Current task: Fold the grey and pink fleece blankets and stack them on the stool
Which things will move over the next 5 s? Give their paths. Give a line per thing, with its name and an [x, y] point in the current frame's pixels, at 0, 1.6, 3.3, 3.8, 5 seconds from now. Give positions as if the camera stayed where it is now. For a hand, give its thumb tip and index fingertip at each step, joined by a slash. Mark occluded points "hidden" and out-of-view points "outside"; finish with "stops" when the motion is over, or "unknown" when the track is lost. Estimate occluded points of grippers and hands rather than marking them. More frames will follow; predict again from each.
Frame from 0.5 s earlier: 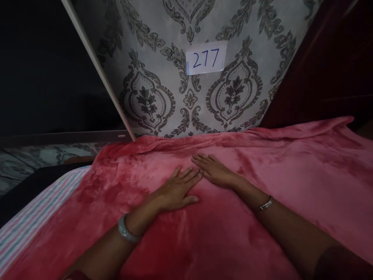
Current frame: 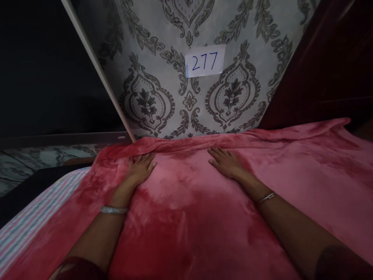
pink fleece blanket: [221, 208] [221, 208] [221, 208] [221, 208] [256, 188]
right hand: [210, 159]/[209, 150] [219, 159]/[216, 147] [358, 141]/[349, 135] [361, 145]/[359, 141] [348, 134]/[349, 138]

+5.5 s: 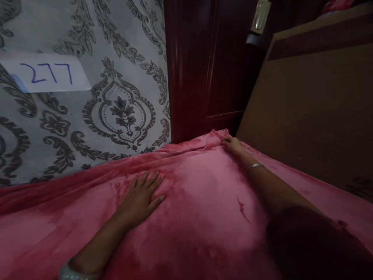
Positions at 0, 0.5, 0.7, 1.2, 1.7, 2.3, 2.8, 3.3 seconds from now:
left hand: [163, 196]/[163, 177] [164, 196]/[163, 177] [163, 195]/[163, 177] [162, 191]/[162, 175] [161, 188]/[163, 174] outside unknown
right hand: [223, 140]/[219, 140] [221, 146]/[221, 144] [224, 148]/[225, 145] [296, 179]/[293, 170] [357, 208]/[351, 199] outside/[348, 254] outside unknown

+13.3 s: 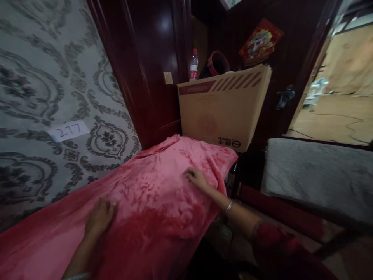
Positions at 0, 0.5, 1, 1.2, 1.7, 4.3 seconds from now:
pink fleece blanket: [143, 206] [145, 204] [144, 203] [144, 202] [144, 202] [156, 205]
left hand: [111, 203]/[107, 199] [119, 206]/[115, 200] [120, 207]/[115, 201] [120, 206]/[116, 201] [120, 207]/[116, 201] [118, 216]/[114, 206]
right hand: [190, 177]/[185, 175] [225, 156]/[227, 155] unknown

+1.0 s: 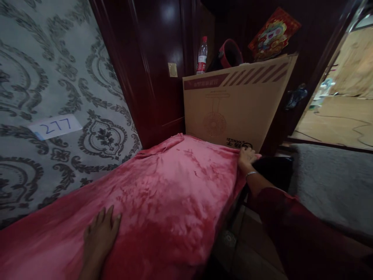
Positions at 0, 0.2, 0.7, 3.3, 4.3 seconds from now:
pink fleece blanket: [143, 209] [143, 208] [143, 208] [156, 211] [156, 211]
left hand: [116, 216]/[110, 209] [116, 216]/[111, 209] [116, 217]/[111, 209] [113, 227]/[109, 214] [123, 219]/[116, 211]

